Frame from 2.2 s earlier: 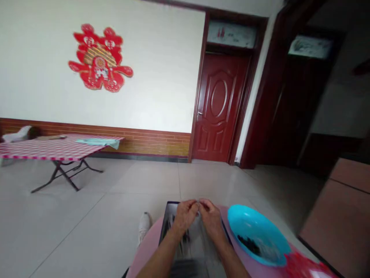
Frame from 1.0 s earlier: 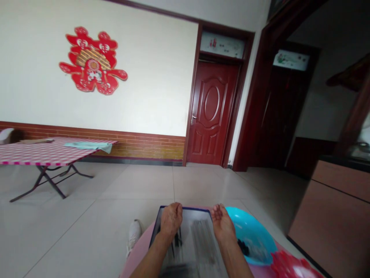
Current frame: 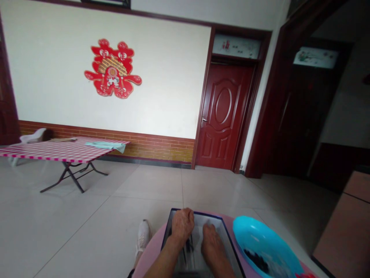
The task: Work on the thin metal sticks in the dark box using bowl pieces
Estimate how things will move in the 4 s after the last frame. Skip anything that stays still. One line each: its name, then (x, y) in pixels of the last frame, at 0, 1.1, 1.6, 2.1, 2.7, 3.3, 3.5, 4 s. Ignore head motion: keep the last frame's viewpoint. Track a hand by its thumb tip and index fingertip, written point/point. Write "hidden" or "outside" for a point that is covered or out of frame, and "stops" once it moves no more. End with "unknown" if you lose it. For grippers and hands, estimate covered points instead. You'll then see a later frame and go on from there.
clear plastic pen barrel: hidden (189, 210) (178, 199) (182, 199) (192, 208) (200, 212) (203, 211) (197, 210)
thin black pen refill: hidden hidden (187, 235) (192, 215) (213, 207) (206, 213) (204, 212) hidden
left hand: (191, 210)/(192, 217) (186, 201)/(189, 205) (178, 199)/(180, 197) (182, 199)/(183, 194) (192, 208)/(195, 206) (200, 214)/(205, 211) (200, 214)/(204, 208) (196, 209)/(199, 203)
right hand: (212, 238)/(205, 226) (197, 224)/(193, 220) (193, 240)/(190, 238) (199, 220)/(194, 219) (223, 207)/(219, 206) (210, 210)/(208, 209) (215, 208)/(215, 203) (204, 215)/(199, 212)

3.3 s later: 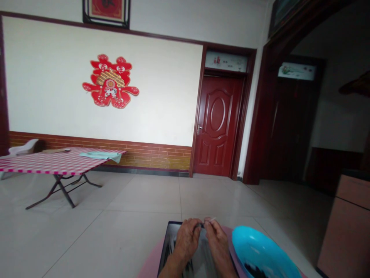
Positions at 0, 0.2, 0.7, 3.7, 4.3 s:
left hand: (198, 227)/(202, 223) (197, 226)/(201, 220) (193, 221)/(196, 214) (195, 224)/(197, 219) (196, 224)/(200, 218)
right hand: (207, 221)/(205, 221) (212, 219)/(212, 214) (202, 227)/(197, 224) unknown

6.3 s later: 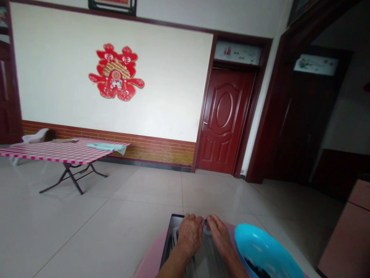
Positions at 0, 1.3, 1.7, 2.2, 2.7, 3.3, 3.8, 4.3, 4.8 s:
clear plastic pen barrel: (203, 222) (204, 224) (202, 222) (202, 222) (204, 220) (187, 211) (201, 214) (205, 221) (202, 221)
left hand: (201, 222)/(204, 222) (202, 227)/(205, 229) (202, 226)/(205, 228) (202, 226)/(206, 225) (204, 221)/(204, 220) (193, 209)/(187, 202) (201, 218)/(203, 212) (204, 224)/(206, 217) (199, 228)/(204, 219)

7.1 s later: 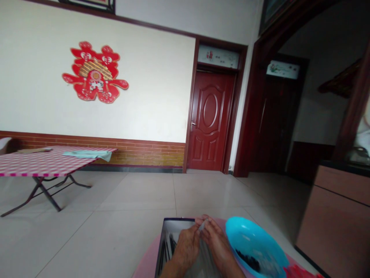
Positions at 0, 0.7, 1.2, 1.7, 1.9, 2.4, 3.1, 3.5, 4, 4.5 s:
clear plastic pen barrel: (201, 229) (199, 228) (197, 242) hidden hidden hidden hidden hidden hidden hidden
clear plastic pen barrel: hidden hidden hidden hidden hidden hidden hidden hidden (197, 238) (173, 211)
left hand: (199, 230)/(205, 228) (195, 234)/(200, 230) (192, 247)/(195, 251) outside outside outside (186, 220)/(187, 227) (189, 233)/(189, 236) (191, 233)/(190, 240) (174, 214)/(176, 211)
right hand: (206, 220)/(202, 217) (204, 222)/(200, 220) (214, 217)/(212, 212) (205, 221)/(198, 221) (200, 225)/(192, 227) (200, 226)/(192, 228) (211, 225)/(204, 219) (205, 247)/(198, 238) (204, 243)/(198, 237) (192, 246)/(187, 247)

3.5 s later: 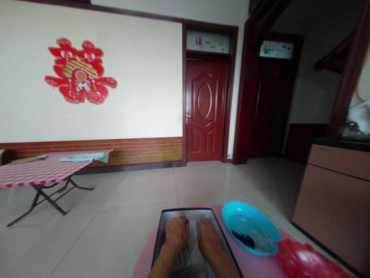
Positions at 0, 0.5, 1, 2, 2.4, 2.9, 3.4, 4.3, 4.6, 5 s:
clear plastic pen barrel: hidden (195, 225) (170, 202) (194, 214) (195, 216) (196, 215) (197, 213) (193, 214) stops
thin black pen refill: hidden hidden (184, 235) (201, 211) (208, 202) (201, 208) (200, 212) hidden hidden hidden
left hand: (187, 221)/(187, 224) (189, 220)/(188, 227) (170, 205)/(173, 202) (193, 217)/(198, 211) (195, 219)/(199, 211) unknown
right hand: (203, 232)/(196, 225) (202, 229)/(196, 224) (190, 232)/(186, 234) unknown

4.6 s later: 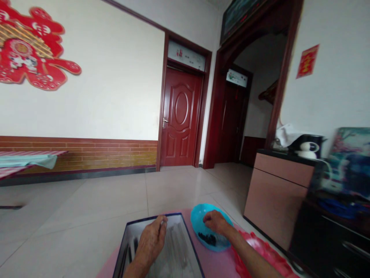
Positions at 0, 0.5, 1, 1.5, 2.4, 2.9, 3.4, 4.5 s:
small black pen cap: hidden hidden (169, 207) (164, 216) (167, 213) (164, 216) (163, 219) hidden
right hand: (209, 223)/(205, 223) (203, 228)/(204, 233) (170, 208)/(169, 206) (165, 216)/(165, 216) (168, 213)/(168, 210) (166, 215)/(164, 213) (165, 216)/(163, 218) (167, 217)/(165, 223)

